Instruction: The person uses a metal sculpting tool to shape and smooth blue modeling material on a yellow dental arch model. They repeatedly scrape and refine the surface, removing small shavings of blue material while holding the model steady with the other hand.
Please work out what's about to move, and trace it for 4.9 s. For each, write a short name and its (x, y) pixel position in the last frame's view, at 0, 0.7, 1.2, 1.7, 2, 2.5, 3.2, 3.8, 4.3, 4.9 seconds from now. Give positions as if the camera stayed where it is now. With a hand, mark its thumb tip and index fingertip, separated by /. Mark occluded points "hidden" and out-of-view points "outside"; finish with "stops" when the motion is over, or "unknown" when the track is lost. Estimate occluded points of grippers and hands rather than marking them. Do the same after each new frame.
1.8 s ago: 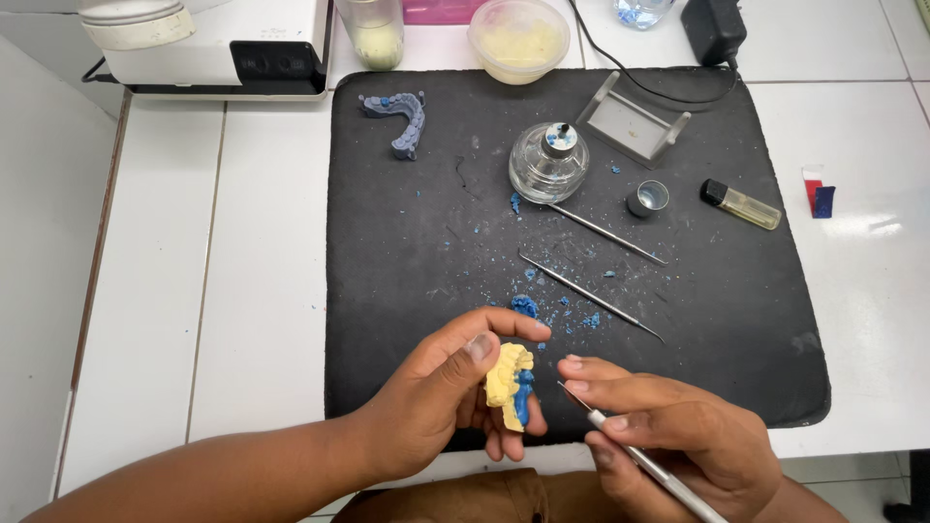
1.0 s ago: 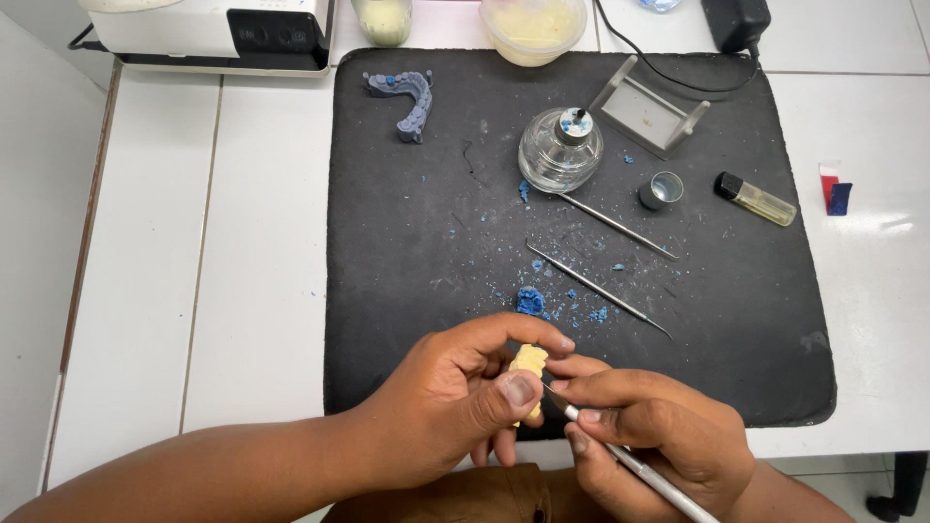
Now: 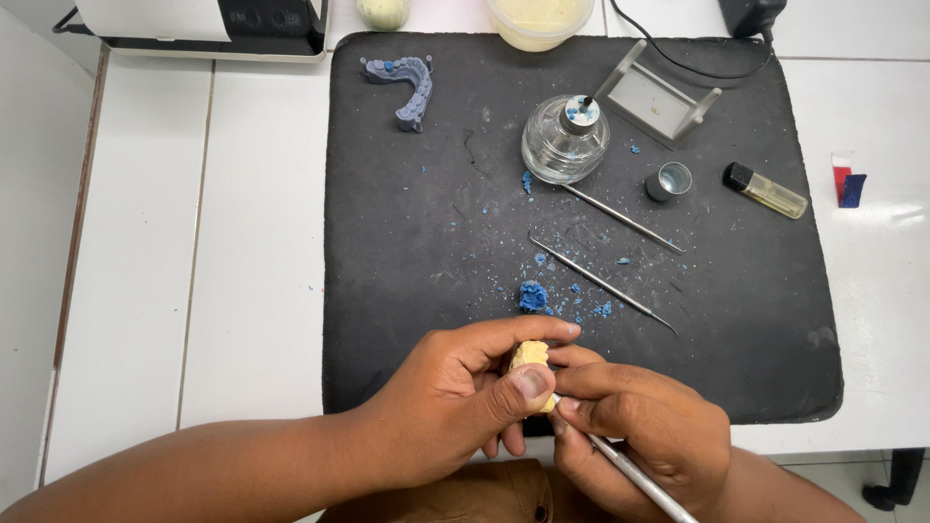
yellow dental arch model with blue wax: (530, 368) (532, 375) (532, 385) (530, 394) (530, 394) (537, 381) (532, 395) stops
metal sculpting knife: (618, 461) (613, 464) (613, 466) (611, 466) (615, 466) (670, 452) (604, 452) stops
left hand: (542, 376)/(573, 335) (541, 377)/(577, 344) (537, 373)/(579, 351) (525, 363)/(580, 359) (519, 362)/(579, 358) (530, 429)/(559, 334) (547, 449)/(557, 342) (541, 446)/(555, 340) (542, 445)/(554, 343) (542, 451)/(560, 348)
right hand: (558, 424)/(572, 414) (559, 427)/(572, 418) (565, 430)/(588, 433) (573, 453)/(591, 435) (578, 449)/(600, 443) (620, 441)/(649, 424) (569, 433)/(587, 412) (569, 430)/(584, 408) (564, 436)/(581, 411) (559, 436)/(588, 422)

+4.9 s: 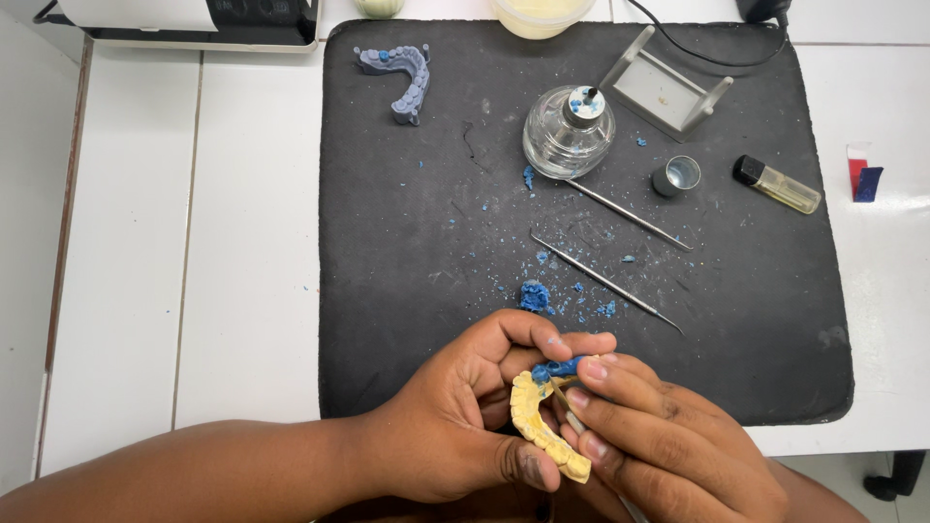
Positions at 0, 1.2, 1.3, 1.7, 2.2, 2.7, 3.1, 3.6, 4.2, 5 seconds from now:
yellow dental arch model with blue wax: (535, 411) (535, 414) (535, 414) (535, 415) (534, 410) (513, 419) (509, 420) stops
metal sculpting knife: (604, 465) (598, 461) (598, 460) (598, 461) (623, 470) (669, 482) (636, 486) (628, 485) (668, 478) (641, 483)
left hand: (547, 465)/(565, 354) (545, 470)/(567, 356) (546, 469)/(568, 356) (551, 470)/(569, 356) (533, 463)/(568, 357) (509, 373)/(567, 373) (512, 389)/(578, 377) (519, 388)/(583, 381) (504, 388)/(583, 375) (501, 390)/(584, 383)
right hand: (564, 446)/(594, 432) (563, 454)/(600, 445) (566, 454)/(602, 443) (566, 456)/(601, 448) (595, 468)/(632, 467) (586, 465)/(603, 458) (577, 467)/(599, 467) (564, 469)/(591, 470) (585, 466)/(611, 461) (576, 467)/(602, 469)

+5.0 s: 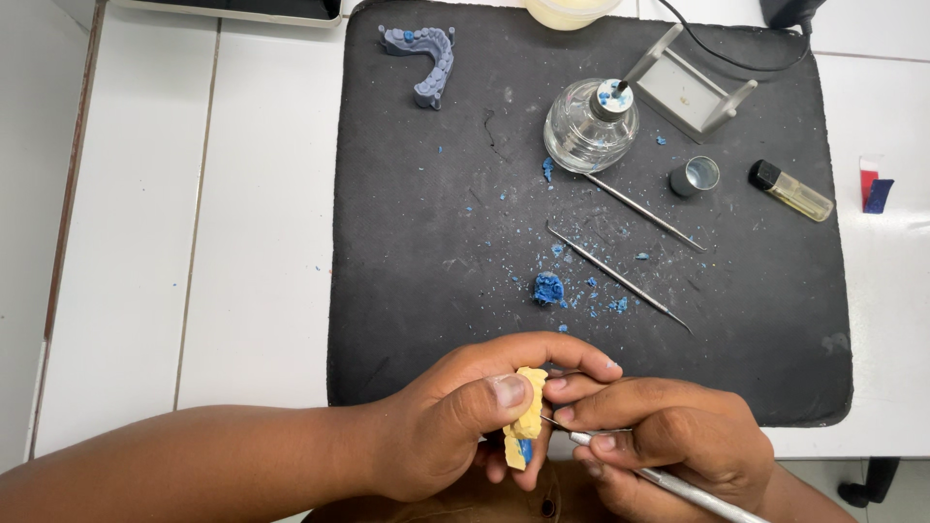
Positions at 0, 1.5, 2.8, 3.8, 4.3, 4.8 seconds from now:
yellow dental arch model with blue wax: (525, 415) (552, 396) (530, 411) (528, 426) stops
metal sculpting knife: (654, 477) (777, 462) (668, 480) (593, 444) (587, 441) (595, 443)
left hand: (523, 377)/(599, 375) (550, 459)/(572, 288) (546, 489)/(603, 333) (530, 495)/(589, 349) (535, 497)/(593, 351) (536, 489)/(589, 348)
right hand: (588, 458)/(614, 461) (657, 491)/(660, 430) (586, 452)/(614, 431) (608, 465)/(594, 442) (593, 461)/(588, 441) (602, 468)/(599, 445)

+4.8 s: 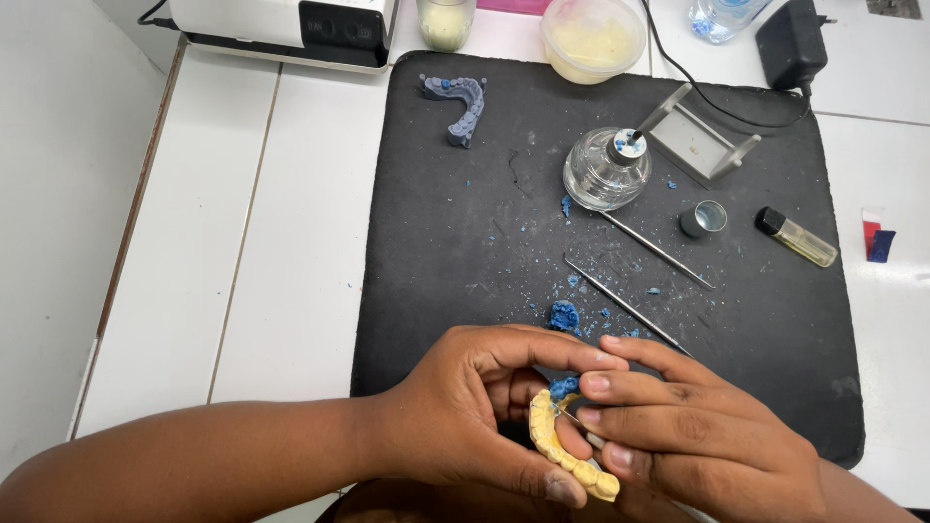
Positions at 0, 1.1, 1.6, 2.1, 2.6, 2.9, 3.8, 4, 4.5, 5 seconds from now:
yellow dental arch model with blue wax: (554, 433) (556, 434) (556, 404) (561, 400) (571, 415) (568, 414) (568, 421) stops
metal sculpting knife: (613, 455) (626, 459) (708, 475) (683, 466) (666, 471) stops
left hand: (561, 489)/(608, 366) (557, 489)/(613, 368) (558, 471)/(600, 349) (570, 470)/(591, 325) (568, 480)/(582, 344) (568, 475)/(580, 337) (563, 474)/(575, 345) (562, 475)/(577, 343) (563, 477)/(582, 348) (557, 482)/(581, 340)
right hand: (620, 479)/(618, 455) (630, 481)/(644, 465) (645, 455)/(666, 435) (628, 452)/(645, 432) (623, 455)/(634, 436) (623, 456)/(633, 435) (610, 445)/(626, 437) (611, 446)/(625, 437) (611, 448)/(631, 443) (628, 462)/(640, 447)

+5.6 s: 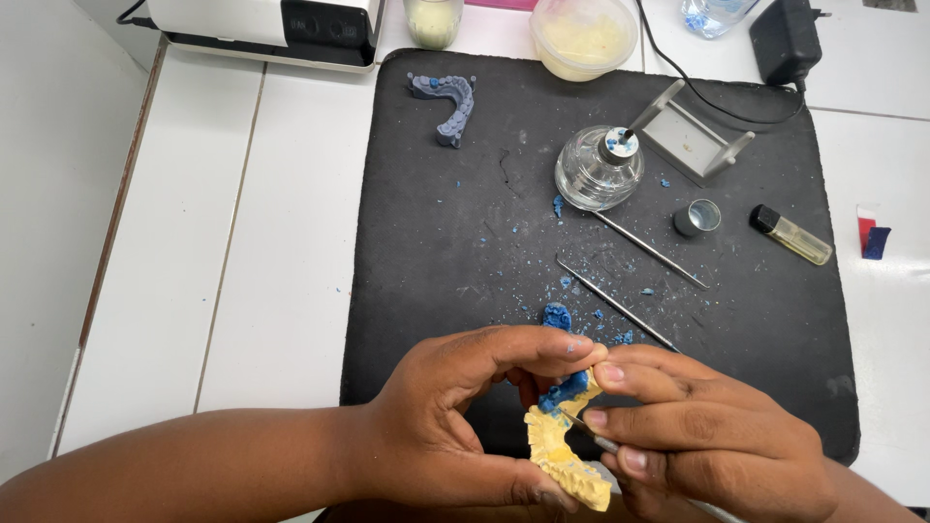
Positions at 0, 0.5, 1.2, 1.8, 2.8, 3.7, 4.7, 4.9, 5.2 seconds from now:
metal sculpting knife: (652, 477) (665, 479) (654, 480) (658, 476) (686, 489) (677, 494) (696, 500) (702, 499) (692, 493)
left hand: (550, 496)/(575, 348) (549, 498)/(568, 349) (546, 503)/(577, 344) (550, 499)/(578, 344) (554, 499)/(568, 342) (546, 493)/(568, 330) (549, 504)/(562, 337) (544, 507)/(563, 334) (555, 497)/(551, 357)
right hand: (616, 464)/(624, 454) (622, 470)/(637, 456) (625, 469)/(628, 458) (634, 482)/(622, 452) (611, 462)/(634, 456) (592, 463)/(604, 449) (604, 467)/(623, 459) (617, 470)/(641, 460) (601, 469)/(632, 459)

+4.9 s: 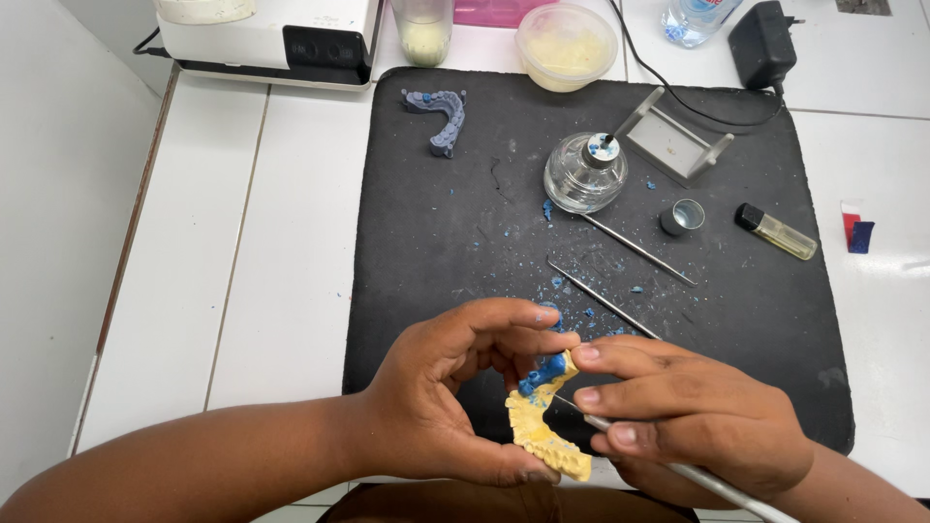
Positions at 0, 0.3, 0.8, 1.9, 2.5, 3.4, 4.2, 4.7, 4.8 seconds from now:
metal sculpting knife: (676, 465) (669, 463) (650, 459) (650, 460) (654, 461) (665, 454) (691, 423) (677, 450) (657, 454)
left hand: (530, 477)/(546, 317) (540, 468)/(533, 336) (541, 466)/(528, 346) (540, 462)/(528, 345) (538, 466)/(525, 349) (532, 484)/(536, 343) (531, 464)/(536, 297) (528, 476)/(552, 297) (529, 480)/(554, 306)
right hand: (599, 444)/(618, 430) (587, 446)/(612, 432) (593, 440)/(597, 431) (614, 446)/(591, 428) (615, 444)/(592, 426) (640, 421)/(619, 388) (672, 453)/(651, 418) (625, 438)/(640, 403) (618, 446)/(635, 423)

